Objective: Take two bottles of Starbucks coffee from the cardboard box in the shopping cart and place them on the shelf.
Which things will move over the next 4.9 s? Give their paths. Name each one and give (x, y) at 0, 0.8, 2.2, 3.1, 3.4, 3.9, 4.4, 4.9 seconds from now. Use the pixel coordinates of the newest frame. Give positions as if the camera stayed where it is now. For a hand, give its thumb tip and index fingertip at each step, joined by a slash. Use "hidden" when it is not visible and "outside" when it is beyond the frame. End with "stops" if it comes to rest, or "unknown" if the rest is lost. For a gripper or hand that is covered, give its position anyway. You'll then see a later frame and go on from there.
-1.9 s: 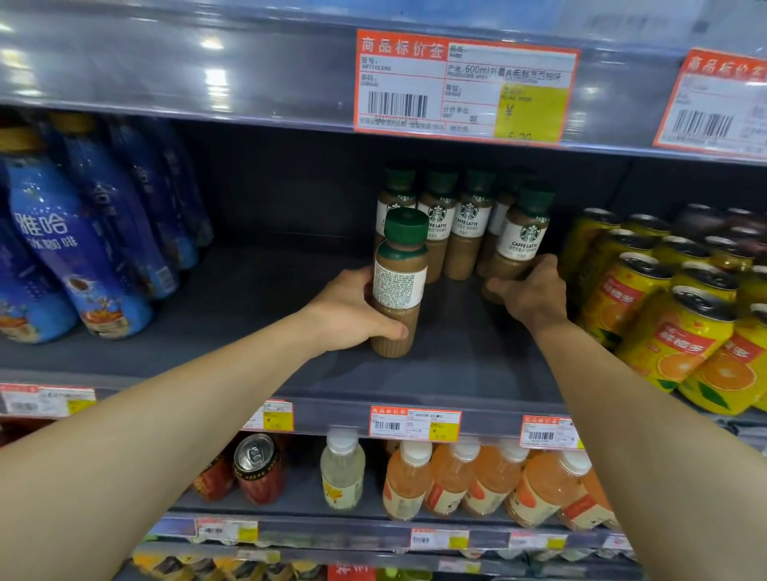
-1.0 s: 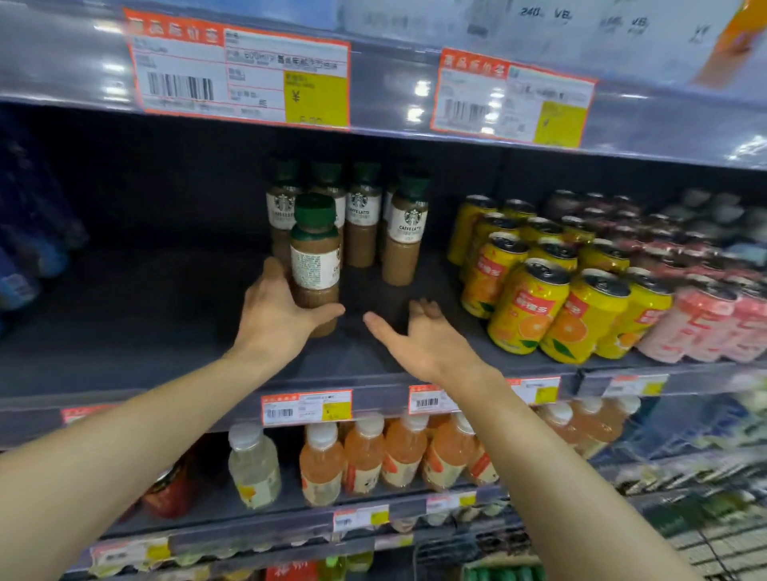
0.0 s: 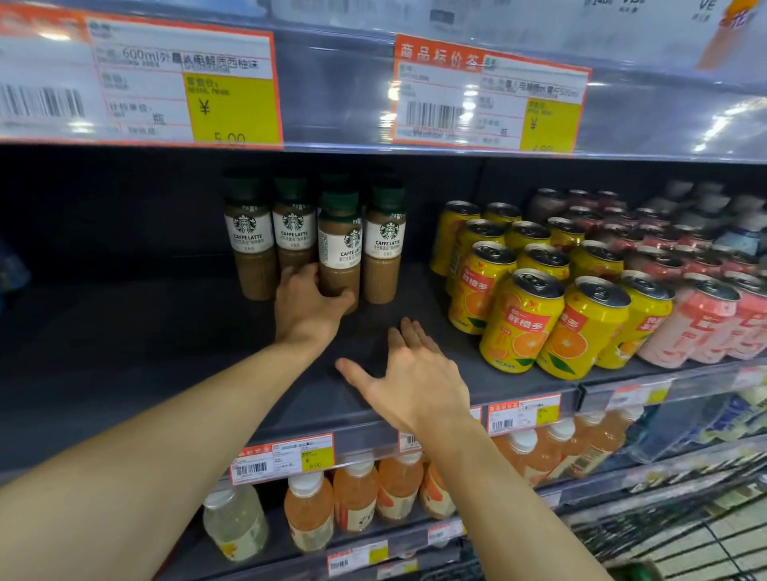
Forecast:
left hand: (349, 290)/(330, 278) (360, 295)/(329, 284) outside outside outside outside outside outside
right hand: (342, 358)/(393, 319) (349, 353)/(394, 322) outside outside outside outside outside outside

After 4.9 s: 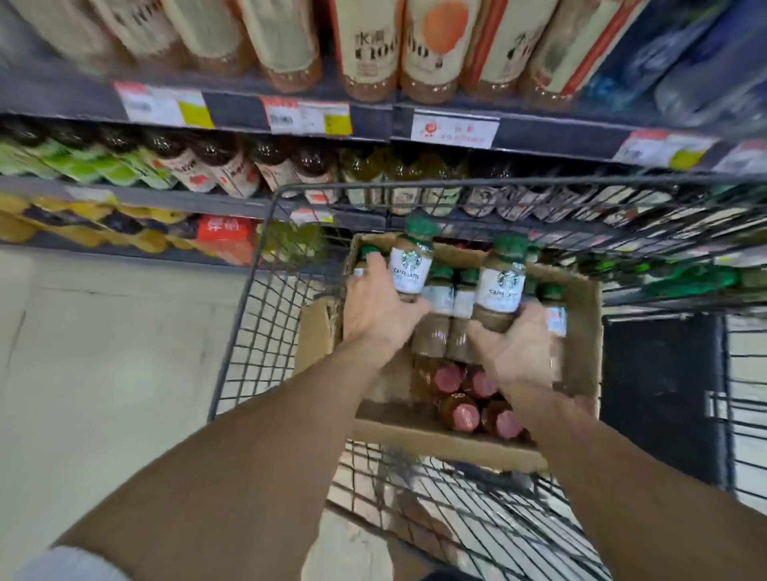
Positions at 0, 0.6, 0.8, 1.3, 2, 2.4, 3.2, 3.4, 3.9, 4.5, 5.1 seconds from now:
Starbucks latte bottle with green cap: (409, 271) outside hidden hidden hidden hidden hidden hidden hidden hidden hidden
Starbucks latte bottle with green cap: (499, 291) outside hidden hidden hidden hidden hidden hidden hidden hidden hidden
left hand: (427, 297)/(388, 272) outside unknown
right hand: (468, 320)/(502, 310) outside unknown

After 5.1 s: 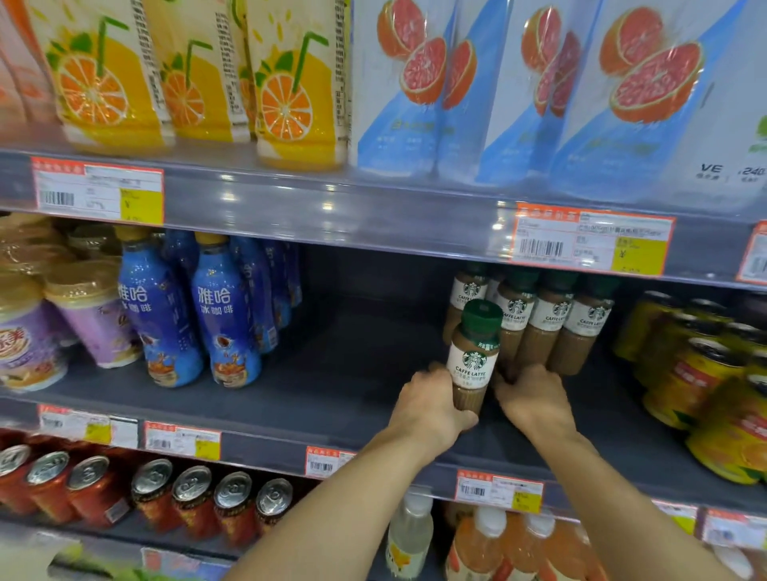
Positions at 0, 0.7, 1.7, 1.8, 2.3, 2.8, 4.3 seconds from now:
Starbucks latte bottle with green cap: (472, 362) (465, 330) (465, 314) (465, 315) (468, 310) (472, 315) (472, 315)
left hand: (475, 413)/(446, 377) (474, 374)/(447, 347) (478, 360)/(455, 337) (478, 359)/(455, 337) (483, 362)/(445, 331) (498, 404)/(430, 360) outside
right hand: (492, 374)/(500, 387) (486, 439)/(506, 386) (483, 435)/(506, 387) (482, 434)/(506, 387) (479, 432)/(507, 387) (489, 459)/(520, 407) outside

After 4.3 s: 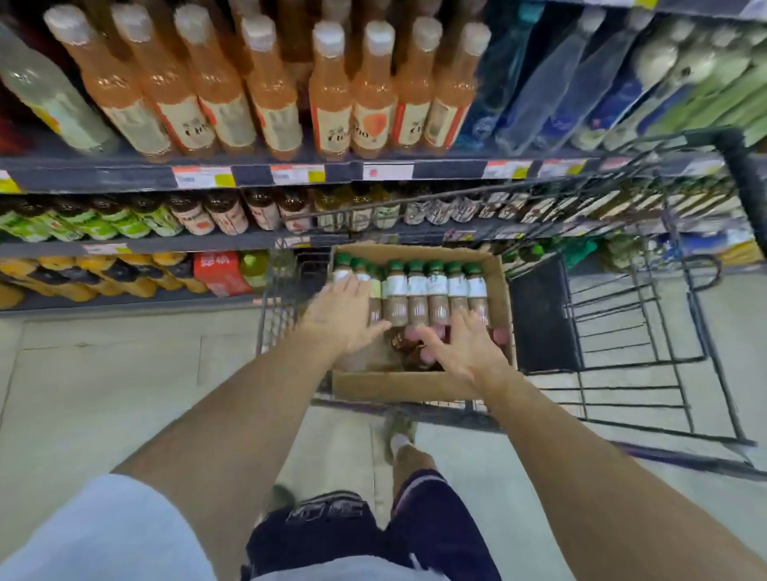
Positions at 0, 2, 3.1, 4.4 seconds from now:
Starbucks latte bottle with green cap: (397, 294) hidden outside outside
Starbucks latte bottle with green cap: (437, 294) hidden (84, 26) outside

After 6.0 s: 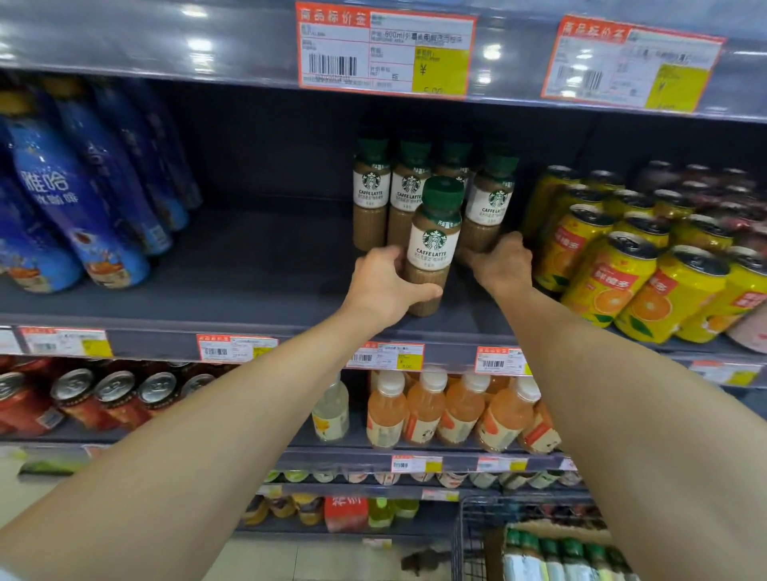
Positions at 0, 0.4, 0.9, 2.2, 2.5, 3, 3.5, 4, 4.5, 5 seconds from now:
Starbucks latte bottle with green cap: (431, 247) (435, 239) (442, 224) (444, 208) (444, 209) stops
left hand: (441, 288)/(418, 265) (444, 281)/(424, 254) (452, 261)/(433, 239) (452, 248)/(427, 232) (454, 259)/(420, 242) (406, 316)/(377, 293) outside/(314, 557) outside outside outside/(563, 572)
right hand: (456, 248)/(500, 243) (452, 269)/(482, 267) (436, 315)/(477, 279) (437, 312)/(477, 278) (438, 314)/(479, 278) (436, 335)/(462, 301) outside/(420, 539) outside outside outside

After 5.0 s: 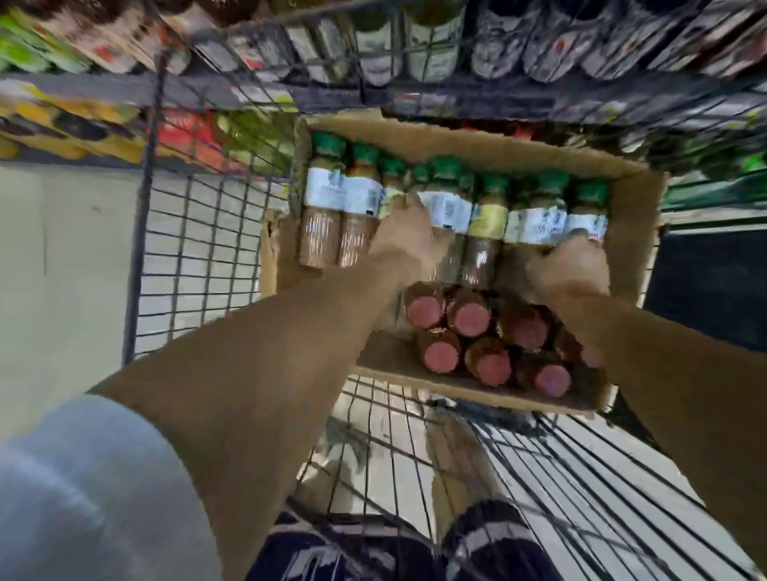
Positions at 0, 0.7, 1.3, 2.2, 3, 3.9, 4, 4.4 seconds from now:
Starbucks latte bottle with green cap: (440, 218) (447, 216) (369, 204) hidden hidden hidden hidden hidden
Starbucks latte bottle with green cap: (541, 230) (514, 225) (463, 206) hidden hidden hidden hidden hidden
left hand: (450, 229)/(407, 201) (479, 227)/(422, 204) (399, 214)/(371, 197) unknown
right hand: (534, 252)/(568, 249) (491, 236)/(559, 220) (428, 229)/(489, 205) unknown

